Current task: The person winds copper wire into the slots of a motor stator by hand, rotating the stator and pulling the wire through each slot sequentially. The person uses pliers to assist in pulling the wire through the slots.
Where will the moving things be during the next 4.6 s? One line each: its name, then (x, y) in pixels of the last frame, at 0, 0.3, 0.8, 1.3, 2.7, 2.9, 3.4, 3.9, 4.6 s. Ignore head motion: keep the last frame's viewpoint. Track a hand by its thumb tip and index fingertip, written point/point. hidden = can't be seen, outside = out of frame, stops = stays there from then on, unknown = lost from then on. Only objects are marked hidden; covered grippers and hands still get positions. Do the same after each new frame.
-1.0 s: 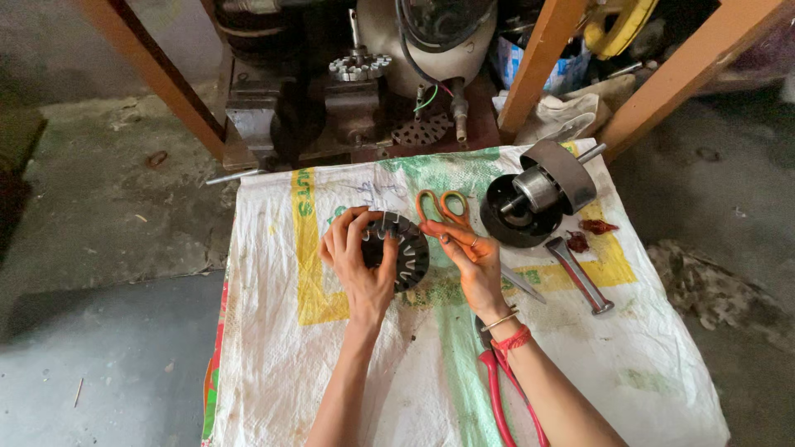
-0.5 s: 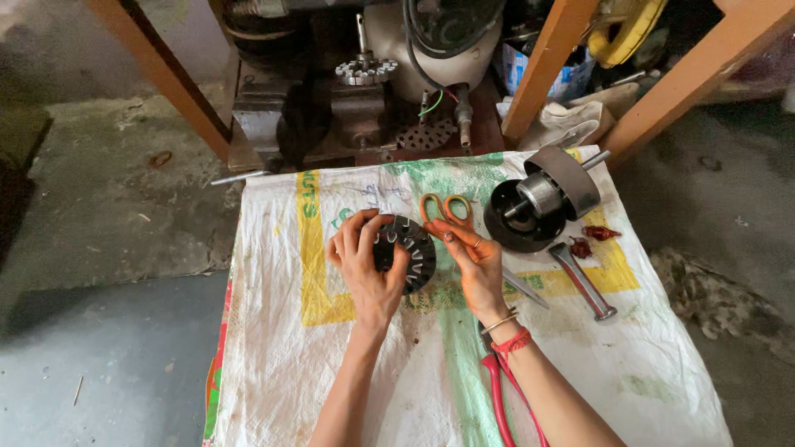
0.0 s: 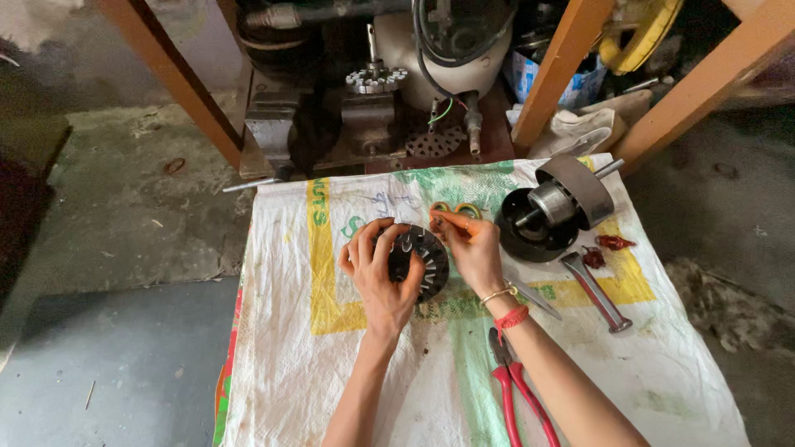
left hand: (414, 256)/(403, 229) (415, 256)/(403, 228) (417, 256)/(403, 228) (418, 259)/(404, 229) (402, 269)/(402, 227) (404, 274)/(403, 228) (403, 272)/(400, 226) (406, 253)/(399, 227) (412, 256)/(403, 227)
right hand: (445, 226)/(436, 213) (438, 214)/(432, 211) (439, 229)/(429, 224) (441, 222)/(435, 217) (441, 223)/(418, 229) (456, 222)/(445, 213) (409, 263)/(402, 253) (426, 280)/(434, 279) (440, 281)/(444, 282)

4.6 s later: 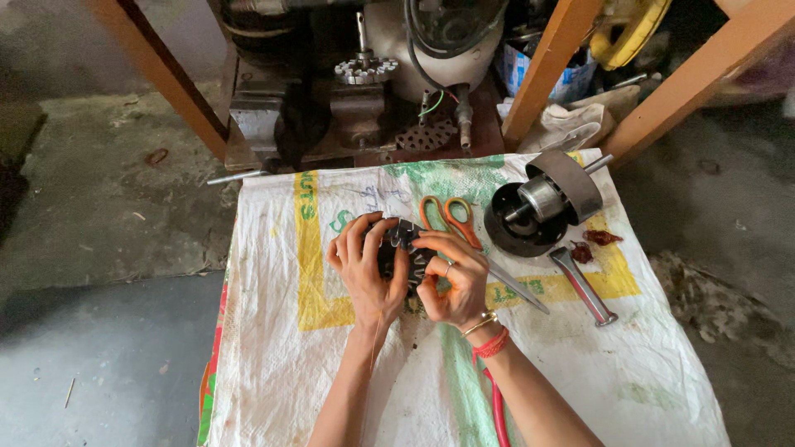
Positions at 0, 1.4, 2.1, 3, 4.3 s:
small coil of thin copper wire: hidden (429, 264) (444, 245) (441, 239) (495, 221)
left hand: (402, 249)/(393, 220) (426, 275)/(393, 220) (418, 252)/(391, 222) (396, 239)/(383, 218) (404, 242)/(393, 219)
right hand: (430, 274)/(435, 275) (421, 260)/(419, 258) (456, 238)/(444, 254) (459, 230)/(449, 241) (494, 225)/(491, 202)

